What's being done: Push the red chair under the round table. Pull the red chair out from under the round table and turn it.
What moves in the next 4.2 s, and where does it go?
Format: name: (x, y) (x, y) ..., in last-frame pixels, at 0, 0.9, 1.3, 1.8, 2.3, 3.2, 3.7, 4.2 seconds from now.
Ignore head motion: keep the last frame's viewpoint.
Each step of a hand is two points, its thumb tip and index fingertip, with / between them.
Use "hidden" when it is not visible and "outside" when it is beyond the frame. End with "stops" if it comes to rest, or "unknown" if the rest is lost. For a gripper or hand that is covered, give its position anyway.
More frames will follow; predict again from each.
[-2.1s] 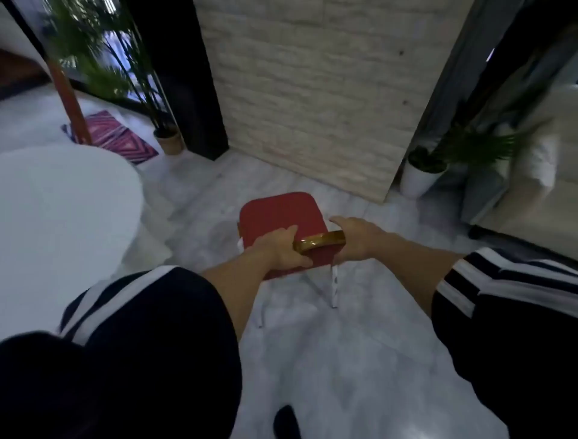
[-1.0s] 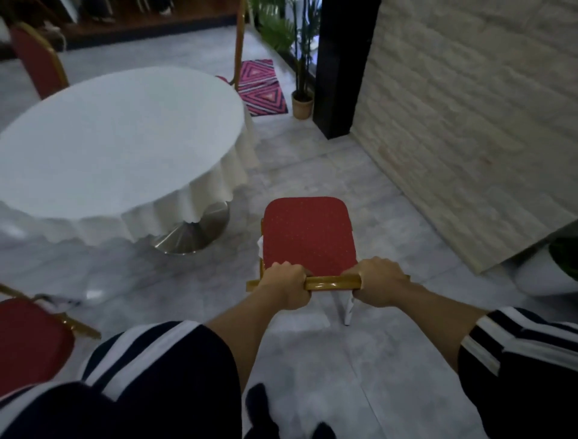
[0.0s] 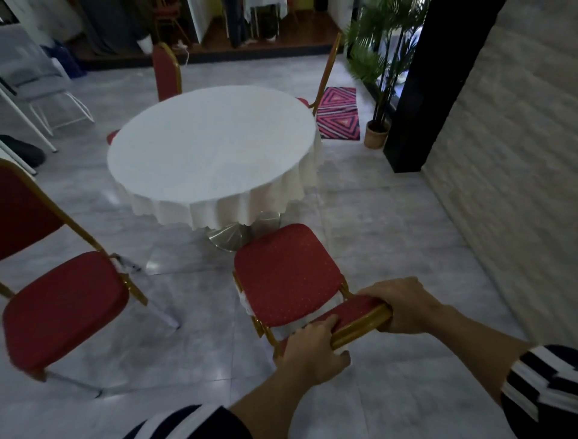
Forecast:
red chair with gold frame: (294, 285) (268, 235) (266, 230) (295, 226) stops
left hand: (348, 349)/(341, 323) (274, 247)/(285, 237) (268, 236)/(277, 227) (297, 178)/(282, 174) (362, 82)/(345, 77) (389, 39)/(375, 39) (387, 22)/(372, 23) (366, 13)/(355, 14)
right hand: (368, 323)/(356, 300) (310, 229)/(302, 231) (299, 220)/(297, 220) (306, 187)/(307, 186) (362, 92)/(364, 91) (392, 46)/(394, 40) (398, 22)/(392, 22) (374, 15)/(372, 8)

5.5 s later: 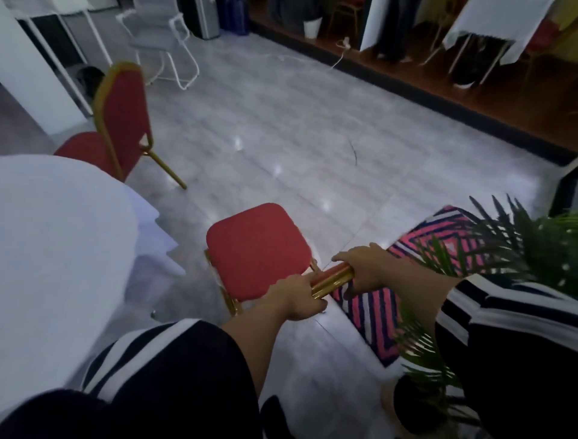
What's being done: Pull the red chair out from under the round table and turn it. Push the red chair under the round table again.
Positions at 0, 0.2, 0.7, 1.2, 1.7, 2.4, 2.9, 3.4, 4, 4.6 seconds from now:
red chair with gold frame: (264, 258) (264, 259) (257, 270) (219, 312) (216, 313) (186, 307) (186, 311) (193, 282) stops
left hand: (326, 303)/(318, 282) (320, 304)/(321, 288) (333, 300)/(324, 274) (312, 298)/(280, 273) (300, 294)/(276, 269) (231, 290)/(214, 263) (243, 291)/(211, 274) (169, 158)/(133, 176) (160, 65)/(130, 70) (126, 43)/(96, 45)
right hand: (343, 297)/(332, 262) (348, 287)/(341, 283) (351, 267)/(338, 274) (303, 250)/(286, 264) (294, 250)/(285, 257) (233, 239)/(231, 257) (240, 246)/(232, 254) (193, 157)/(161, 151) (181, 75)/(150, 53) (145, 42)/(123, 22)

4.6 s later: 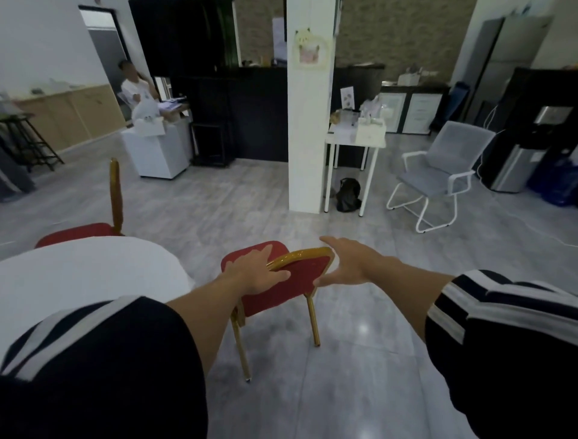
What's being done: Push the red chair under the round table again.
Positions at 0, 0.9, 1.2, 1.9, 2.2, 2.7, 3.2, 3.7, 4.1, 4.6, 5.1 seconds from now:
red chair with gold frame: (275, 281) (275, 281) (271, 266) (273, 265) (271, 262) (276, 270) (271, 263) (278, 246) (281, 234) (265, 241) (244, 252)
left hand: (292, 270)/(272, 246) (311, 250)/(284, 236) (288, 271)/(287, 266) (280, 271)/(280, 270) (298, 260)/(298, 261) (328, 250)/(324, 254) (324, 231)/(319, 233) (323, 214)/(319, 216) (321, 207)/(312, 211) (300, 215)/(294, 218) (272, 221)/(266, 225)
right hand: (313, 284)/(321, 236) (317, 257)/(305, 229) (308, 271)/(294, 248) (305, 259)/(295, 263) (317, 247)/(308, 252) (329, 231)/(319, 240) (312, 218)/(307, 227) (308, 206)/(309, 215) (315, 205)/(307, 211) (291, 211)/(291, 220) (263, 219)/(263, 223)

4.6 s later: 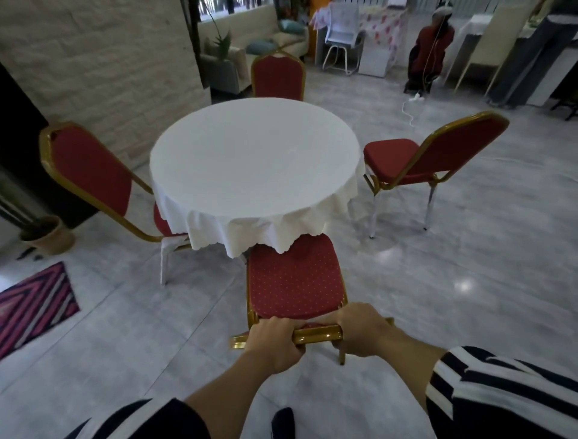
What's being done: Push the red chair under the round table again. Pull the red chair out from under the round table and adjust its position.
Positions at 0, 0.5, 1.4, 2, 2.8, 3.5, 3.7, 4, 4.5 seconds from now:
red chair with gold frame: (295, 285) (289, 268) (296, 267) (330, 251) stops
left hand: (303, 338)/(310, 330) (300, 282)/(305, 279) (354, 240)/(332, 240) (463, 145)/(445, 147) (528, 98)/(508, 100) (490, 120)/(471, 108) (478, 126)/(460, 117) (465, 130)/(463, 133) (475, 128)/(471, 133)
right hand: (332, 331)/(313, 328) (324, 278)/(318, 278) (348, 269)/(342, 248) (479, 157)/(487, 138) (528, 113)/(535, 94) (503, 118)/(494, 104) (491, 128)/(478, 115) (478, 128)/(472, 128) (484, 126)/(476, 130)

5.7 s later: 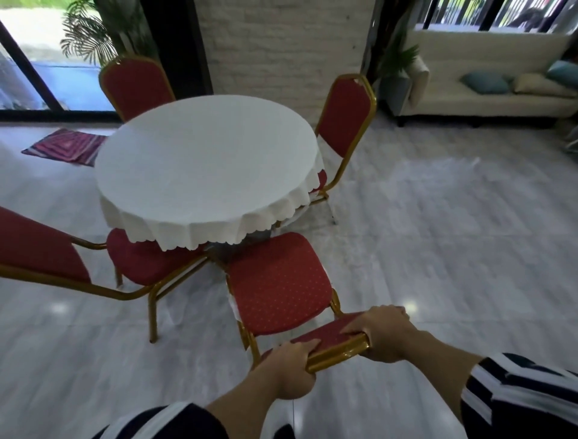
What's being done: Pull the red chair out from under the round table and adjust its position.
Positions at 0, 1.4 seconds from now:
red chair with gold frame: (284, 294) (274, 265)
left hand: (311, 367)/(317, 341) (296, 281)/(306, 276)
right hand: (349, 342)/(339, 334) (331, 256)/(331, 258)

